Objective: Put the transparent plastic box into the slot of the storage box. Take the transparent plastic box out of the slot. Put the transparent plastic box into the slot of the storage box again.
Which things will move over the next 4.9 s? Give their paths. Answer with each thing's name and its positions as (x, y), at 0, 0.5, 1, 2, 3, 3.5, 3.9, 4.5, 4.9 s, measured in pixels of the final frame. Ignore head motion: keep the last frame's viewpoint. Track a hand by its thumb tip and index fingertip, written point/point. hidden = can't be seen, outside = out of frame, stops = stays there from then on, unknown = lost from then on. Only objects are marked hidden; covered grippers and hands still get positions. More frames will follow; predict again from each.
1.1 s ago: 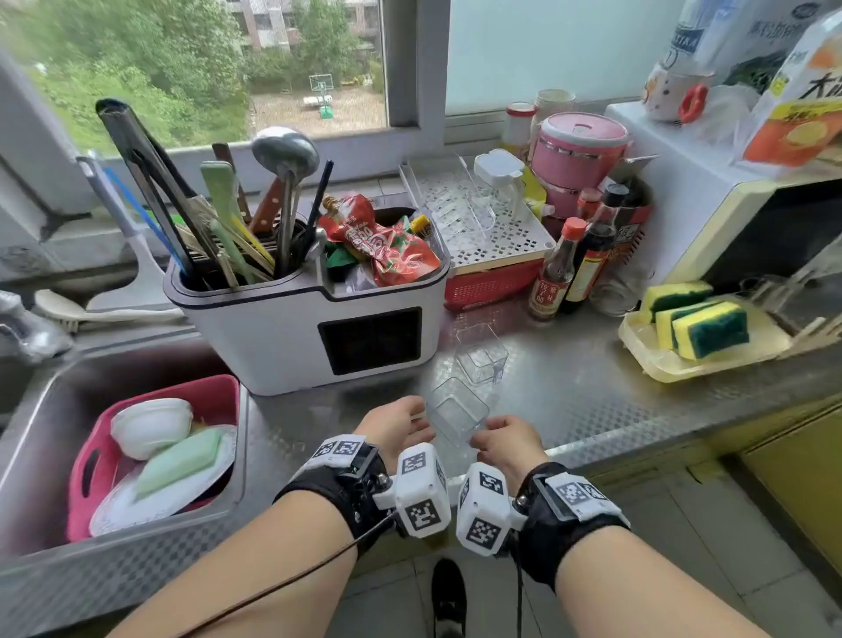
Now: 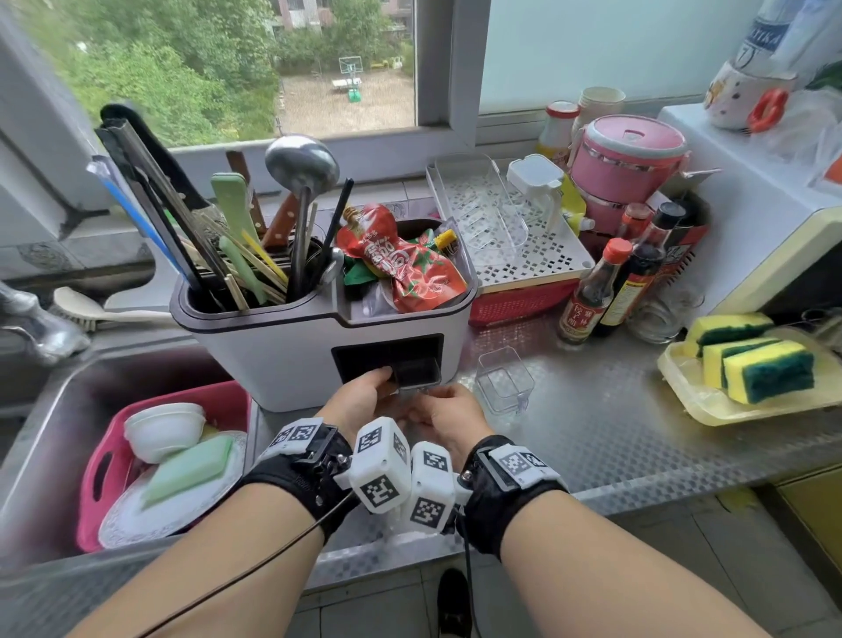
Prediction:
transparent plastic box: (504, 379) (504, 379) (507, 377) (434, 401) (414, 364) (414, 353) stops
transparent plastic box: hidden hidden hidden hidden hidden hidden hidden (323, 462) (349, 454)
left hand: (393, 369)/(413, 382) (398, 365)/(418, 378) (444, 377)/(454, 389) (402, 400)/(424, 403) (379, 363)/(398, 366) (364, 355)/(384, 355) (269, 388)/(278, 397) (300, 437)/(316, 452) (321, 436)/(341, 454)
right hand: (408, 404)/(420, 394) (432, 400)/(432, 394) (517, 410)/(524, 398) (450, 424)/(461, 421) (407, 383)/(420, 378) (405, 373)/(409, 362) (365, 468)/(359, 465) (339, 492)/(339, 487) (349, 490)/(346, 490)

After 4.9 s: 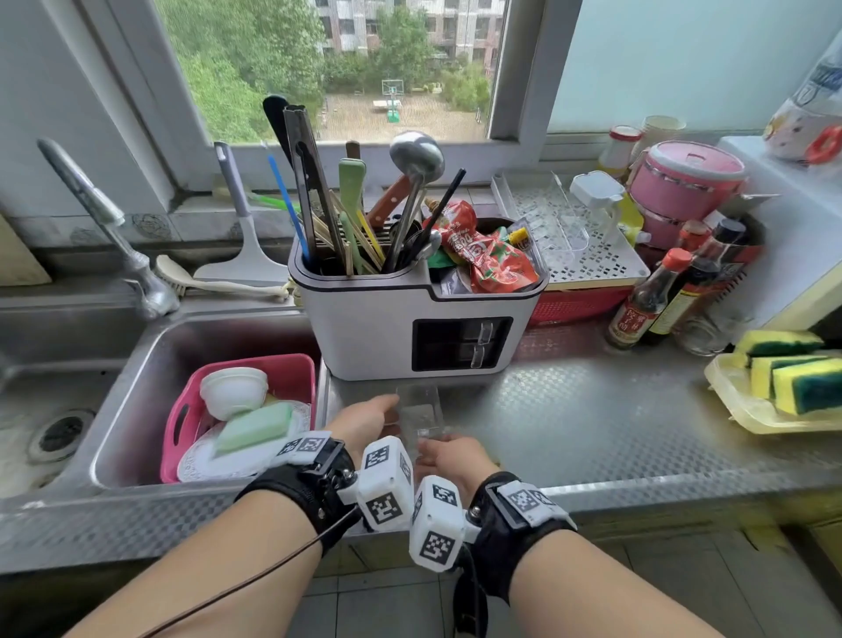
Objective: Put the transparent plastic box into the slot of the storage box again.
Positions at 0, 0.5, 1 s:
transparent plastic box: (420, 417) (441, 377) (438, 369)
left hand: (400, 396)/(413, 415) (418, 359)/(431, 376) (421, 345)/(435, 359)
right hand: (419, 448)/(417, 447) (439, 394)/(446, 398) (433, 381)/(435, 379)

